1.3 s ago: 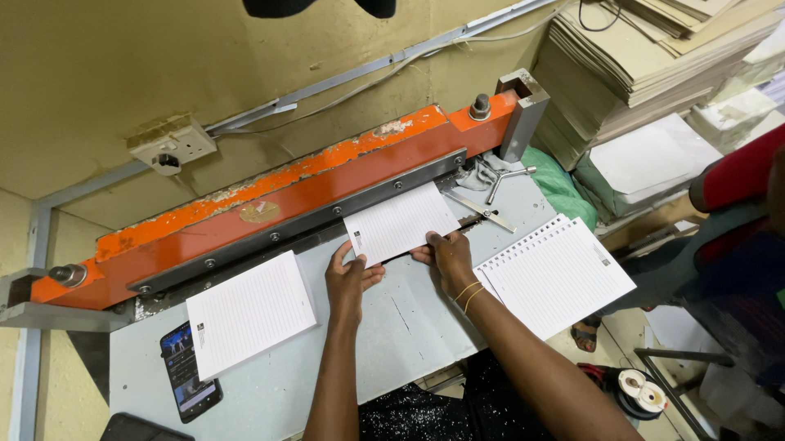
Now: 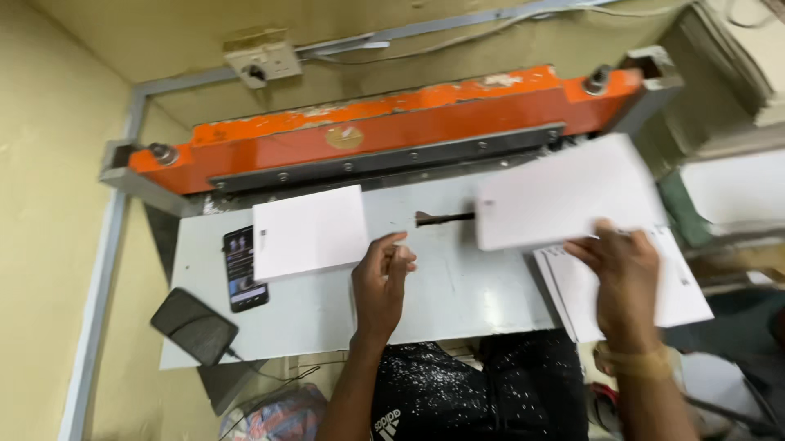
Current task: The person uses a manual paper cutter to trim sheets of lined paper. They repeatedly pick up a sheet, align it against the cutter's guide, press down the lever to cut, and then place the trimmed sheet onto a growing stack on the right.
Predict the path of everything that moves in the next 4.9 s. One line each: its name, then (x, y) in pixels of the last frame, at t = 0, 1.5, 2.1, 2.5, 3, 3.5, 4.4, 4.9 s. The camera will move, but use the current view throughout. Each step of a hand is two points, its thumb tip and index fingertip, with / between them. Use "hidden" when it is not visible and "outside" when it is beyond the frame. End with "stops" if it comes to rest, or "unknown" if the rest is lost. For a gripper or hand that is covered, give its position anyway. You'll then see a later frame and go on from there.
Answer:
bundle of lined sheets: (568, 196) (621, 273) (621, 273) (621, 273) (621, 273) (621, 273) (621, 273) hidden
bundle of lined sheets: (309, 232) (449, 283) (459, 268) (468, 192) (471, 182) (473, 182) (674, 244) (615, 275)
left hand: (390, 246)/(389, 230) (387, 284)/(395, 266) (416, 257)/(410, 250) (422, 208)/(417, 205) (426, 204)/(416, 191) (426, 204)/(416, 189) (326, 257)/(325, 255) (315, 247)/(315, 248)
right hand: (590, 248)/(593, 253) (483, 289)/(481, 272) (500, 301)/(499, 311) (496, 217)/(491, 221) (499, 200)/(497, 203) (500, 200)/(500, 203) (661, 293)/(660, 281) (407, 232)/(390, 245)

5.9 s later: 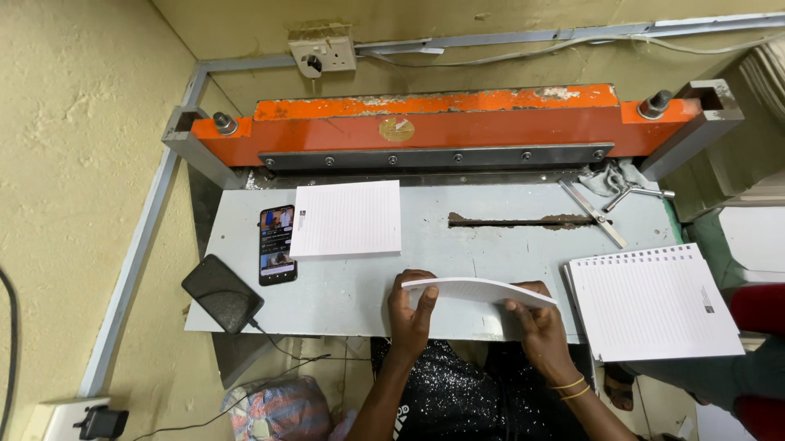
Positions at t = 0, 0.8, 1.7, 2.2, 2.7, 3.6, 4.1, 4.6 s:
bundle of lined sheets: (478, 292) (506, 210) (501, 205) (508, 201) (673, 276) (645, 292) stops
bundle of lined sheets: (347, 218) (347, 218) (347, 218) (347, 218) (345, 218) (456, 292) (476, 299) (501, 244)
left hand: (433, 288)/(431, 277) (458, 222)/(445, 215) (448, 241)/(440, 229) (357, 262)/(356, 253) (348, 249)/(356, 245) (396, 284)/(407, 277) (430, 299)/(427, 288) (461, 233)/(453, 229)
right hand: (510, 304)/(500, 315) (524, 234)/(515, 237) (522, 226)/(522, 228) (526, 224)/(527, 226) (664, 320)/(685, 294) (502, 302)/(499, 296) (502, 310)/(497, 314) (513, 285)/(501, 301)

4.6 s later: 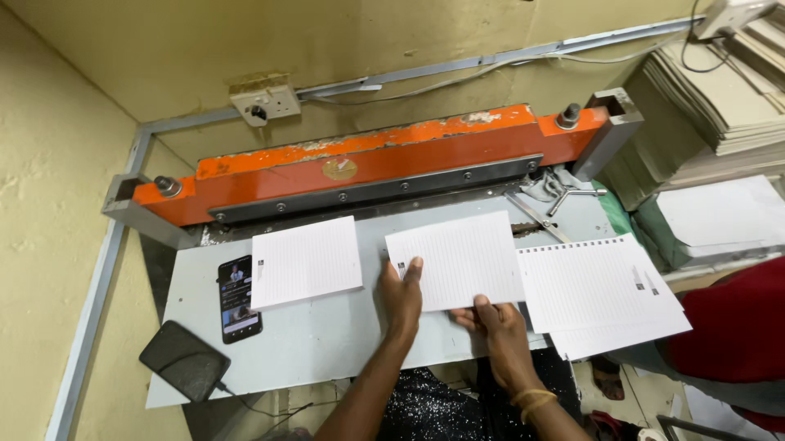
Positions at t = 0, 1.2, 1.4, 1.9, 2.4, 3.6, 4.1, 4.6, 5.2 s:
bundle of lined sheets: (455, 261) (461, 217) (455, 219) (466, 223) (597, 283) stops
bundle of lined sheets: (305, 261) (305, 261) (305, 261) (305, 261) (306, 259) (443, 316) (446, 243) (456, 215) (458, 218)
left hand: (417, 256)/(411, 253) (413, 277)/(406, 266) (390, 336)/(392, 322) (321, 293)/(319, 287) (322, 286)/(323, 284) (403, 320)/(401, 309) (412, 247)/(401, 243) (415, 241)/(403, 230) (414, 271)/(406, 259)
right hand: (473, 298)/(466, 317) (483, 236)/(486, 240) (477, 237)/(479, 241) (493, 234)/(502, 240) (595, 332)/(587, 302) (479, 320)/(473, 319) (465, 278)/(454, 288) (476, 237)/(472, 239) (480, 236)/(485, 240)

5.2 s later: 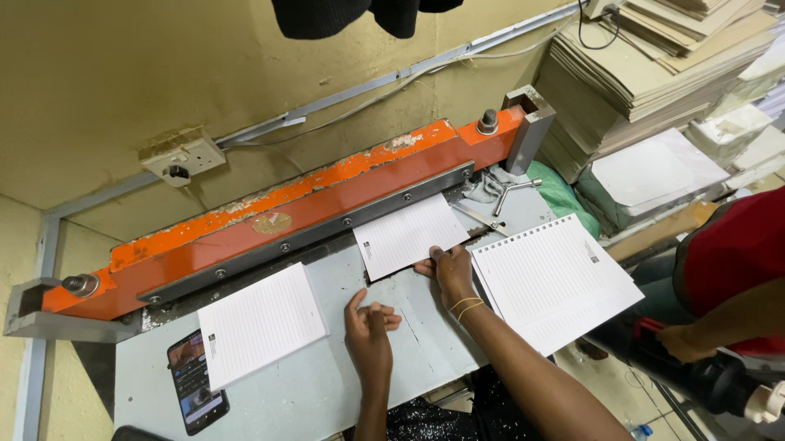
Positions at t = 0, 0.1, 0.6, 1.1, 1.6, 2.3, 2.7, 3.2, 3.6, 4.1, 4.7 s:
bundle of lined sheets: (410, 235) (409, 235) (411, 231) (547, 275) stops
bundle of lined sheets: (261, 323) (261, 323) (261, 323) (257, 316) (254, 316) (399, 342) (407, 349) (407, 298) (405, 245) (411, 233) (411, 235)
left hand: (375, 303)/(366, 290) (385, 328)/(379, 313) (277, 365)/(273, 352) (282, 345)/(280, 344) (266, 342)/(269, 339) (346, 361)/(346, 339) (362, 370)/(358, 361) (365, 303)/(358, 300) (366, 269)/(360, 268) (371, 264)/(359, 253) (387, 331)/(382, 315)
right hand: (435, 249)/(441, 252) (435, 248)/(441, 253) (434, 240)/(441, 246) (556, 349)/(552, 286) (312, 285)/(312, 301) (441, 332)/(449, 332) (441, 340)/(438, 337) (446, 335)/(449, 353) (434, 261)/(429, 268) (439, 244)/(438, 249) (440, 245)/(442, 249)

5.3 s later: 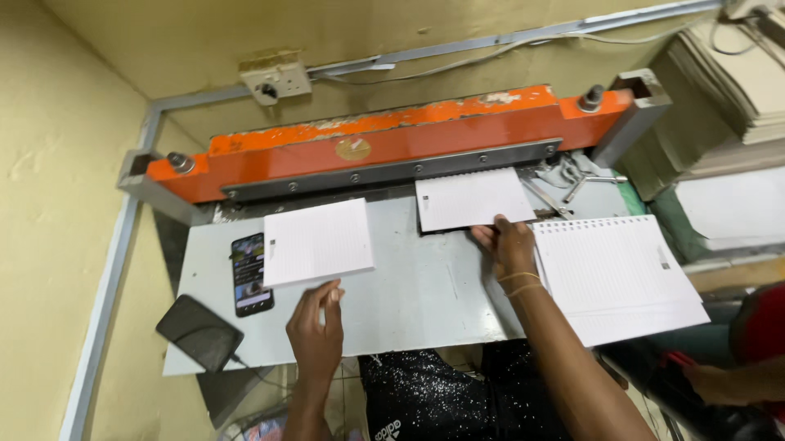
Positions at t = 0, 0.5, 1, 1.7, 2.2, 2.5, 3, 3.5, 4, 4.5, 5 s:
bundle of lined sheets: (473, 200) (617, 269) (614, 267) (614, 267) (614, 267) (614, 267) (614, 267) (614, 267) (614, 267) (614, 267) hidden
bundle of lined sheets: (318, 241) (318, 238) (316, 237) (436, 299) (445, 309) (464, 243) (473, 204) (478, 202) (478, 205) (513, 209) (627, 268)
left hand: (336, 296)/(338, 283) (330, 272)/(332, 267) (326, 269)/(326, 264) (384, 299)/(388, 283) (401, 301)/(396, 294) (426, 238)/(415, 234) (427, 230)/(417, 218) (433, 225)/(425, 212) (431, 283)/(431, 270) (509, 296)/(504, 280) (561, 301)/(543, 271)
right hand: (497, 220)/(499, 224) (613, 328)/(618, 276) (372, 221)/(371, 235) (471, 300)/(468, 297) (483, 310)/(480, 322) (486, 282)/(478, 296) (494, 227)/(491, 229) (499, 222)/(499, 223) (499, 222)/(503, 224) (548, 218)/(557, 236) (662, 336)/(627, 291)

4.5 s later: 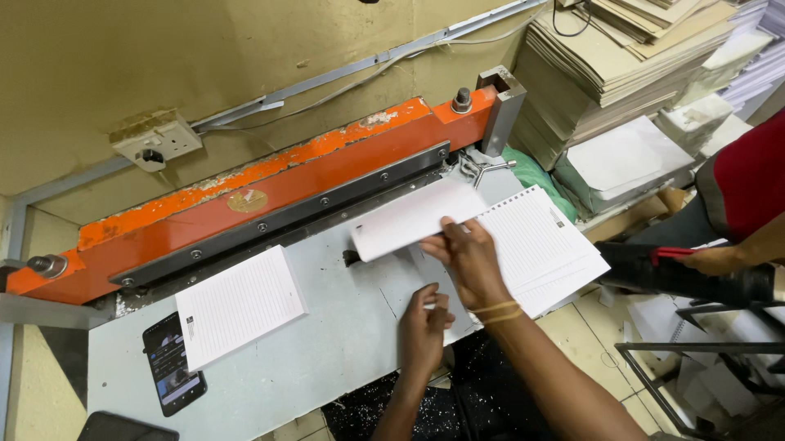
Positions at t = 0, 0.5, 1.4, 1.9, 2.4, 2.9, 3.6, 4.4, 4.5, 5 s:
bundle of lined sheets: (417, 218) (531, 242) stops
bundle of lined sheets: (240, 306) (240, 306) (234, 299) (261, 302) (382, 306) (394, 311) (387, 217) stops
left hand: (439, 300)/(433, 284) (484, 290)/(463, 266) (260, 323)/(263, 319) (192, 368)/(182, 361) (333, 326)/(333, 313) (345, 311)/(335, 302) (346, 252)/(336, 245) (347, 245)/(338, 233) stops
right hand: (449, 219)/(461, 232) (575, 294)/(536, 264) (339, 311)/(331, 299) (285, 290)/(284, 288) (416, 305)/(426, 308) (435, 318)/(435, 319) (412, 233)/(412, 235) (413, 227)/(415, 229) stops

